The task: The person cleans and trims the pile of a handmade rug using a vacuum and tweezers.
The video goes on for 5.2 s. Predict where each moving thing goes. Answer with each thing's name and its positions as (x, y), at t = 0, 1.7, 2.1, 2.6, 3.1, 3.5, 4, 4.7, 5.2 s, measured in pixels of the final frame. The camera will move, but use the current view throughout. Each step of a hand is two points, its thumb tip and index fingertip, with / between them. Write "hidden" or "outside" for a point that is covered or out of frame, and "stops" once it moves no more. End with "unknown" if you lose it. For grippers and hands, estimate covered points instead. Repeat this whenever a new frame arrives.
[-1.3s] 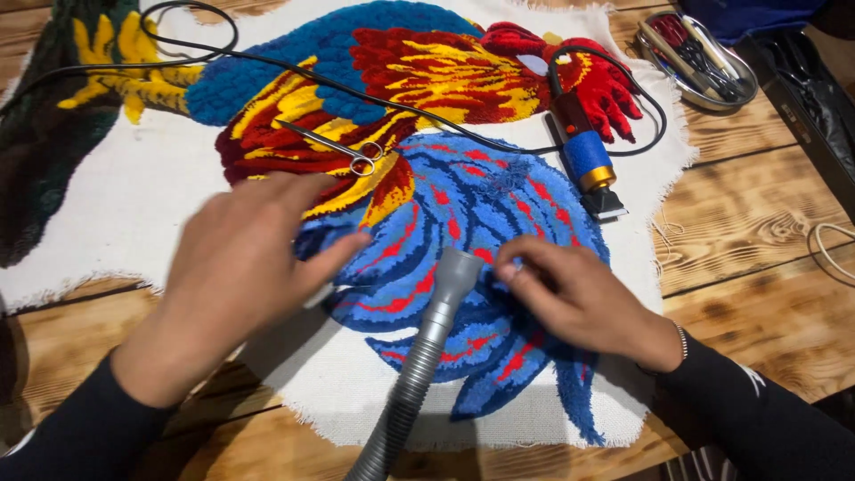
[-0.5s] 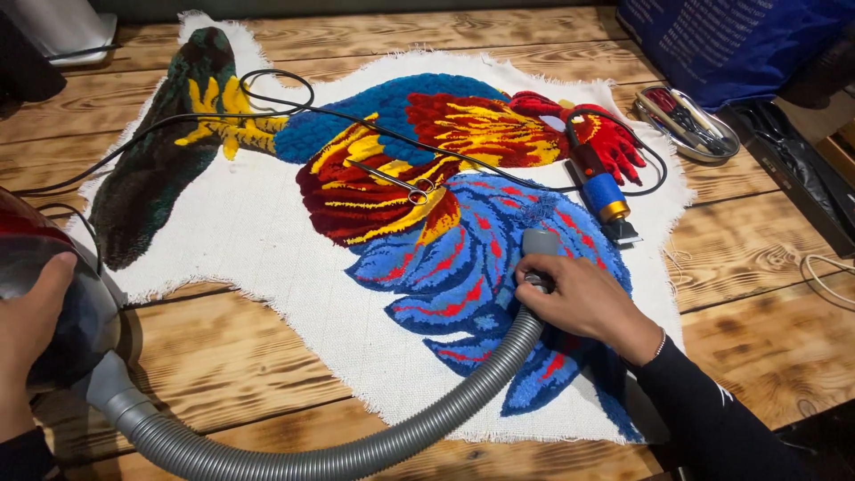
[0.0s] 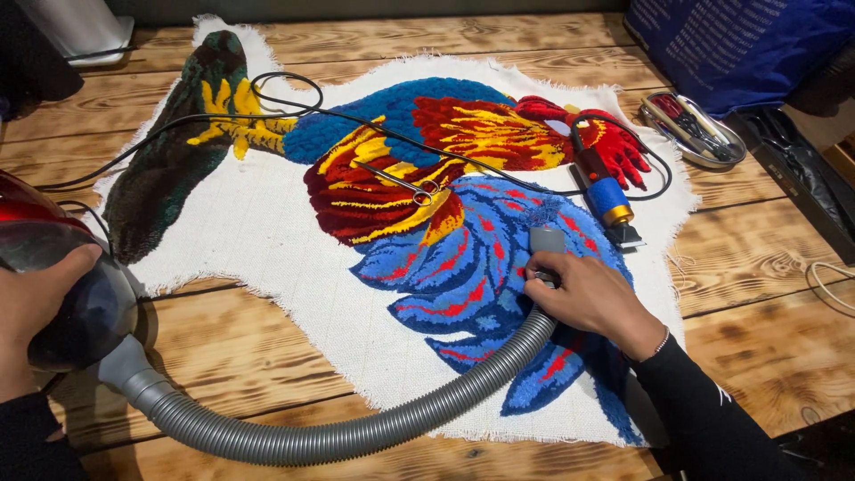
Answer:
red handheld vacuum cleaner: (51, 267) (54, 209) (241, 199) (224, 214) (213, 192) stops
gray ribbed vacuum hose with nozzle: (427, 414) (480, 396) (520, 413) (623, 416) (607, 402) (576, 394) (590, 382) (648, 393) (634, 378)
left hand: (90, 253)/(64, 277) outside (226, 115)/(196, 49) (206, 134)/(170, 84) (440, 218)/(452, 173) (476, 295)/(491, 208) (473, 300)/(492, 209) stops
right hand: (529, 283)/(534, 275) (552, 249)/(549, 195) (549, 259)/(554, 206) (586, 297)/(566, 250) (574, 268)/(557, 236) (570, 242)/(549, 217) (576, 237)/(553, 212) (610, 259)/(567, 239) (608, 241)/(563, 232)

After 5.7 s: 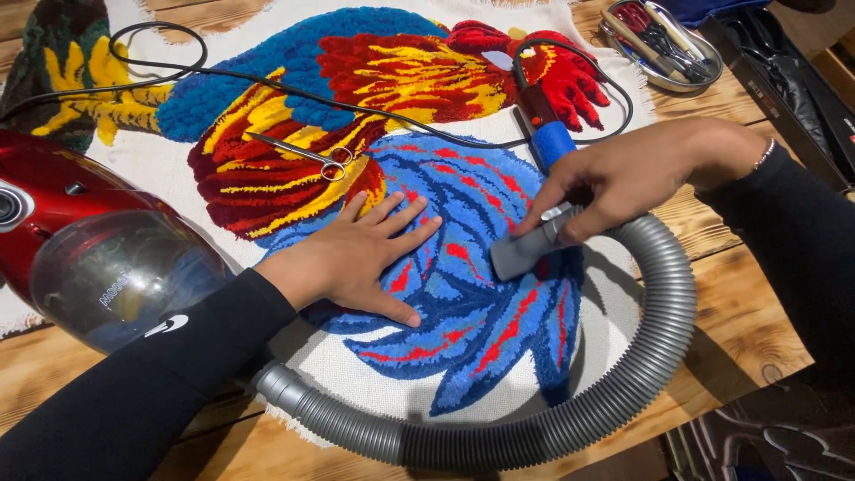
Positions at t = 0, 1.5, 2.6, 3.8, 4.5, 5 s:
gray ribbed vacuum hose with nozzle: (601, 408) (637, 381) (578, 354) (641, 326) (603, 346) (530, 333)
left hand: (412, 329)/(434, 220) (414, 306)/(398, 195) (411, 305)/(394, 202) (415, 304)/(395, 204) (416, 305)/(399, 205) (438, 214)/(447, 243)
right hand: (564, 247)/(510, 241) (548, 245)/(510, 225) (486, 216)/(464, 210) (521, 245)/(488, 233) (497, 259)/(461, 236) (464, 252)/(453, 205)

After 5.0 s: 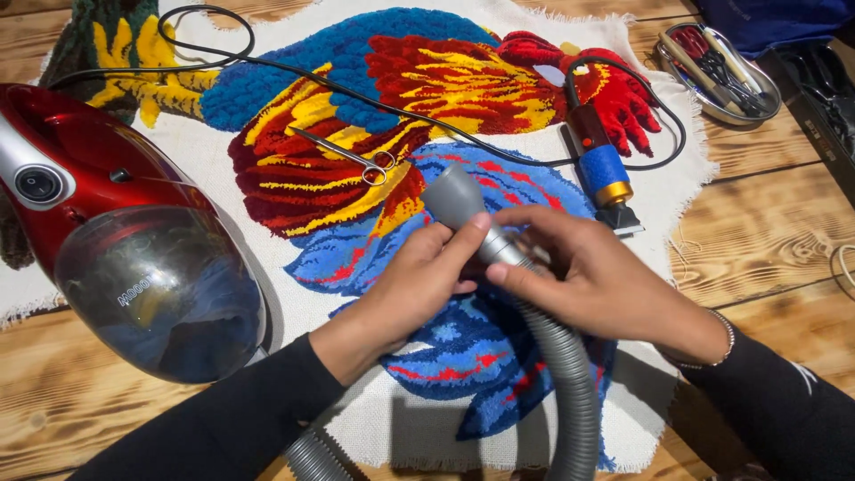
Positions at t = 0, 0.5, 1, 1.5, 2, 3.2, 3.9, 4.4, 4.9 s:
gray ribbed vacuum hose with nozzle: (568, 367) (375, 385) (337, 395) (352, 403) (355, 407) (365, 412) stops
metal tweezers: hidden (547, 232) (526, 263) (517, 272) stops
left hand: (480, 231)/(483, 260) (450, 264)/(437, 252) (447, 302)/(443, 262) (458, 319)/(451, 292) (461, 326)/(464, 282) (468, 326)/(469, 275) stops
right hand: (505, 273)/(495, 221) (552, 214)/(529, 230) (512, 275)/(505, 261) (504, 284)/(503, 274) (502, 286)/(502, 278) (505, 284)/(505, 276) (507, 283)/(506, 275) (501, 286)/(502, 275) (505, 278)/(506, 268)

